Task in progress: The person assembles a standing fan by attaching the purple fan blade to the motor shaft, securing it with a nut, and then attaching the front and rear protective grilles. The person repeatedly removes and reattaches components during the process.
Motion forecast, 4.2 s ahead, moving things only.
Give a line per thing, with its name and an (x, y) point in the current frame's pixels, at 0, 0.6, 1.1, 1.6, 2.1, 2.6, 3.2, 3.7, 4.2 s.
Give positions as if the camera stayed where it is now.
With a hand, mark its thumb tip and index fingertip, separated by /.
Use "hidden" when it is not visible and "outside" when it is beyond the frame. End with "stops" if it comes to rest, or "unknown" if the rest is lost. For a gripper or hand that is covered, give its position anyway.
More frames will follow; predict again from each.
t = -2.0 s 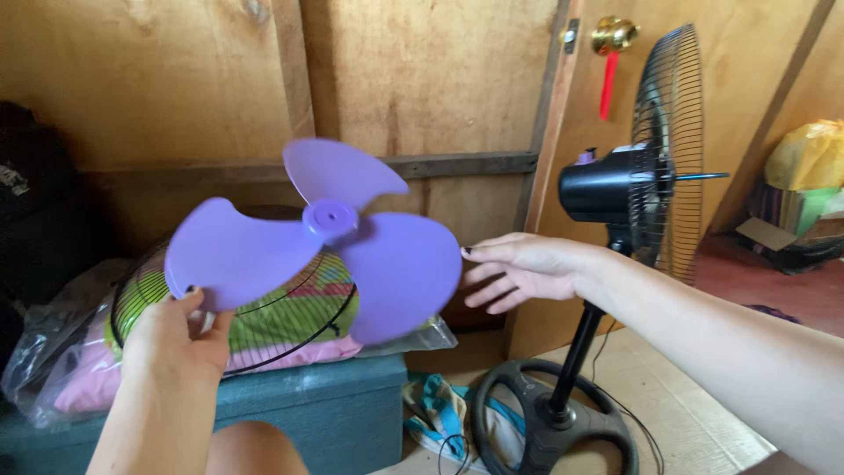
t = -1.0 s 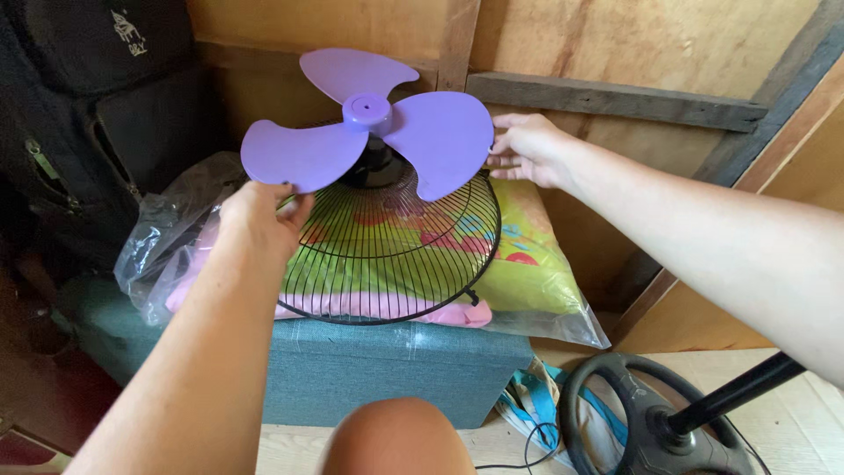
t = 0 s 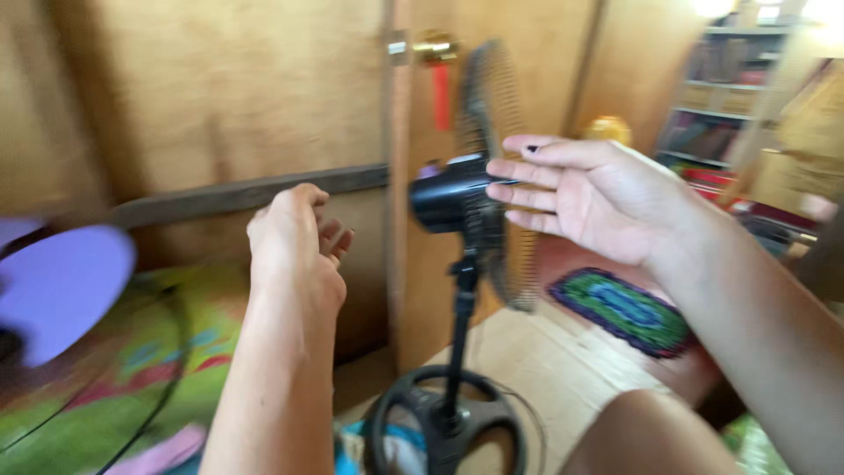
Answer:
purple three-blade fan propeller: (46, 284) (46, 284) (46, 284) (46, 284) (46, 284) (46, 284) (46, 284) (46, 284) (21, 296)
left hand: (317, 197)/(302, 198) (425, 222)/(423, 223) (368, 212)/(418, 204) (385, 199)/(417, 197) (371, 236)/(378, 219) (322, 243)/(323, 234) (115, 272)/(140, 269) outside outside
right hand: (536, 149)/(500, 143) (658, 207)/(625, 212) (645, 175)/(586, 190) (629, 166)/(585, 172) (661, 171)/(619, 173) (618, 197)/(592, 200) (595, 144)/(572, 135) (225, 261)/(218, 239) (83, 365)/(81, 339)

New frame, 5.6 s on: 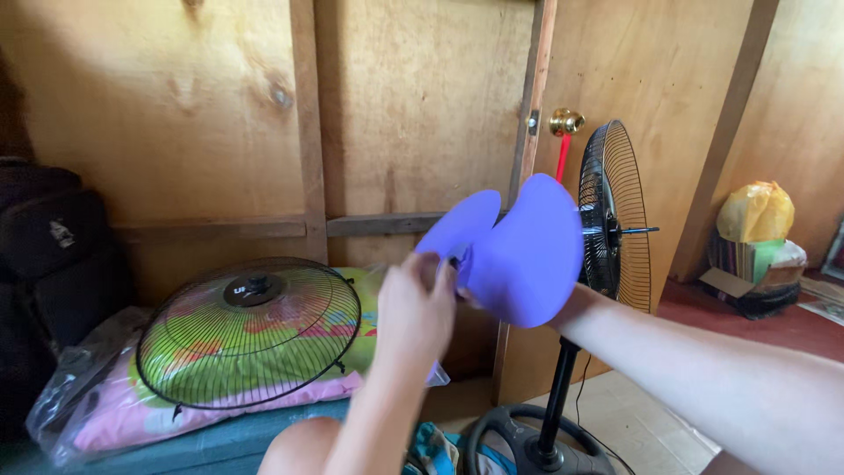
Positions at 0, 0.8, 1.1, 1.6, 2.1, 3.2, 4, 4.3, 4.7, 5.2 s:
purple three-blade fan propeller: (508, 253) (744, 144) (802, 171) (669, 235) (646, 241) (662, 228) (651, 222) (650, 219) (637, 223) (633, 225)
left hand: (447, 262)/(434, 257) (530, 191)/(485, 171) (543, 206)/(506, 196) (534, 226)/(498, 229) (544, 219)/(542, 222) (545, 218)/(548, 222) (541, 216)/(536, 217) (541, 217)/(535, 219) (546, 220)/(544, 217) (542, 203)/(540, 210)
right hand: (487, 248)/(467, 258) (771, 167)/(752, 154) (804, 185)/(788, 180) (682, 235)/(683, 211) (654, 244)/(661, 217) (672, 236)/(672, 211) (658, 231)/(656, 207) (656, 227)/(655, 208) (638, 233)/(636, 217) (651, 226)/(674, 219)

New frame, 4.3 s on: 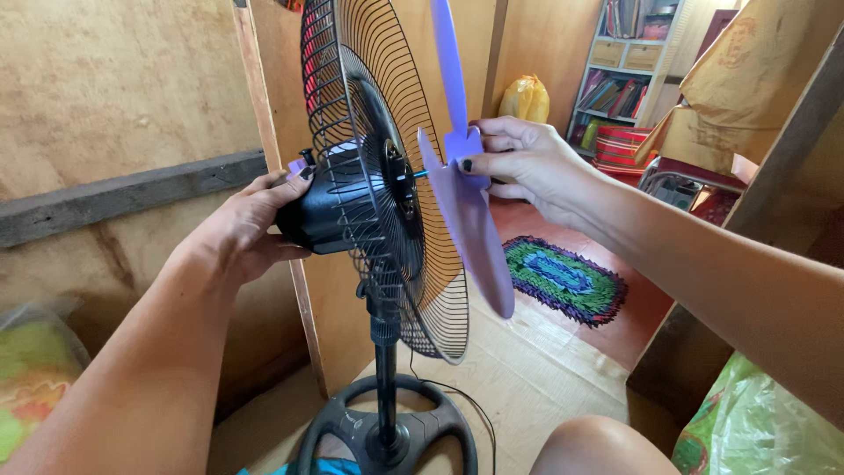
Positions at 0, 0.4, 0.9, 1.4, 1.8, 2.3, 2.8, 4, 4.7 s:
purple three-blade fan propeller: (463, 164) (444, 179) (439, 191) stops
left hand: (302, 174)/(303, 173) (311, 178)/(315, 169) (288, 152)/(297, 161) (219, 115)/(257, 139) (99, 109)/(178, 139) outside outside unknown
right hand: (470, 162)/(463, 131) (448, 176)/(441, 148) (463, 165)/(488, 142) (536, 74)/(449, 136) (506, 48)/(406, 111) (29, 37)/outside outside unknown

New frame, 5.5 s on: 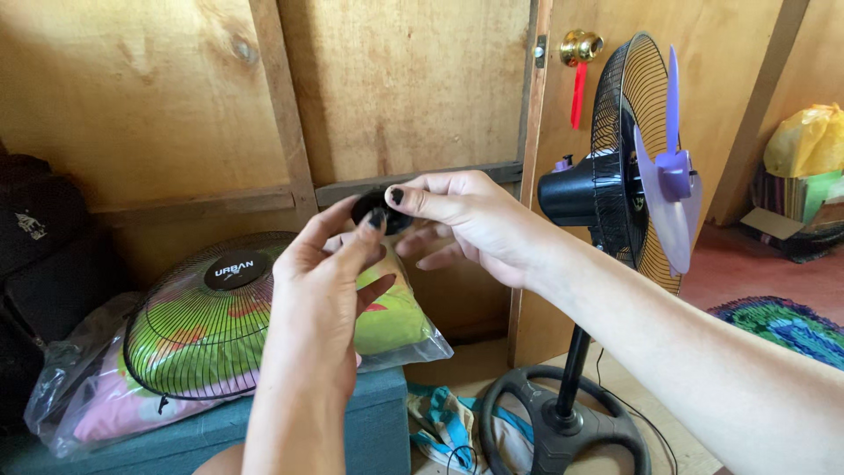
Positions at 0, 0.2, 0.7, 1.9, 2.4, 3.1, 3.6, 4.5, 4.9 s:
black round blade nut: (381, 212) (385, 224) (390, 221) (501, 200) (759, 147) (694, 178) (695, 176) (693, 176) (682, 177)
left hand: (368, 222)/(368, 207) (357, 232)/(365, 232) (361, 219)/(363, 237) (469, 209)/(484, 180) (523, 175)/(511, 167) (577, 167)/(549, 167) (579, 168)/(545, 167) (577, 169)/(545, 168) (545, 103)/(537, 106)
right hand: (399, 193)/(388, 209) (401, 193)/(393, 230) (408, 210)/(390, 220) (513, 205)/(495, 183) (782, 156)/(769, 127) (706, 184)/(701, 162) (707, 170)/(708, 161) (723, 158)/(722, 162) (698, 169)/(697, 166)

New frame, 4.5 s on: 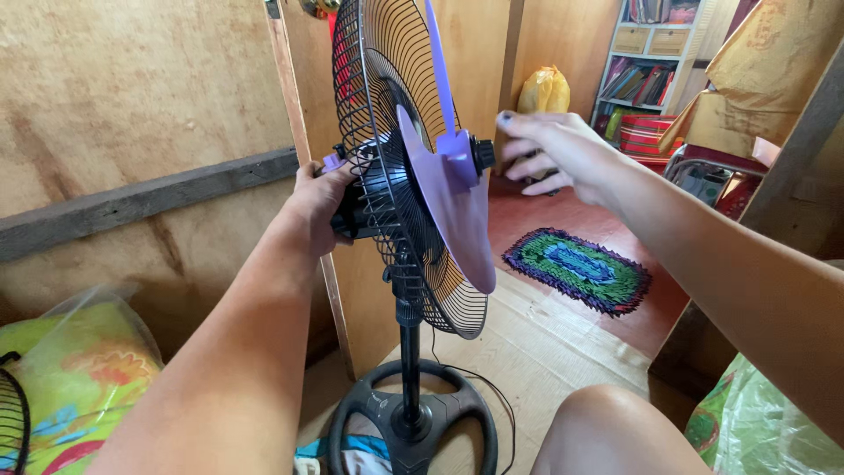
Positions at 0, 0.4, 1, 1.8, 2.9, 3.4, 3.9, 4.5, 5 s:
black round blade nut: (483, 154) (473, 157) (478, 163) (475, 163) (474, 165) (477, 167) (474, 161) (498, 161) (498, 161)
left hand: (361, 163)/(328, 164) (266, 79)/(260, 85) (404, 95)/(423, 92) (400, 136)/(414, 137) (376, 156)/(324, 143) (375, 156)/(331, 122) (460, 206)/(422, 177) (407, 154)/(380, 108) outside
right hand: (505, 131)/(505, 134) (485, 148)/(484, 141) (484, 153)/(480, 160) (485, 160)/(476, 155) (473, 155)/(473, 176) (480, 170)/(474, 170) (476, 164)/(475, 170) (481, 92)/(494, 82) (69, 186)/(63, 170)

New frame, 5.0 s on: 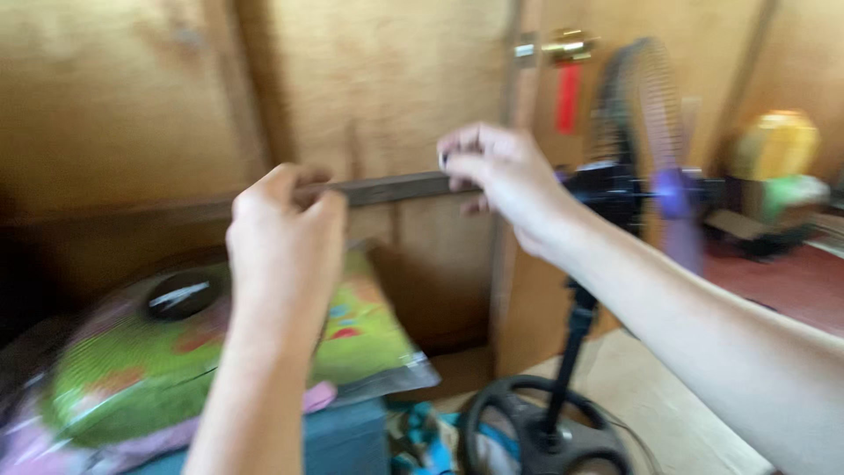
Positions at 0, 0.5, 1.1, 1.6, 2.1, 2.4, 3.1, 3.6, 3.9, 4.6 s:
black wire front fan grille: (178, 336) (178, 336) (170, 334) (182, 61) (777, 87) (737, 156) (707, 194) (705, 200) (700, 200) (738, 189)
left hand: (326, 193)/(322, 174) (64, 409)/(59, 422) outside/(25, 423) outside (643, 125)/(654, 123) (671, 190)/(674, 194) (661, 247)/(665, 260) (668, 268)/(663, 272) (683, 268)/(679, 273) (667, 272)/(635, 271)
right hand: (448, 164)/(442, 156) (348, 288)/(348, 291) (366, 280)/(352, 274) outside outside (814, 129)/(765, 153) (738, 183)/(710, 190) (737, 170)/(716, 180) (723, 180)/(698, 189) (779, 190)/(737, 210)

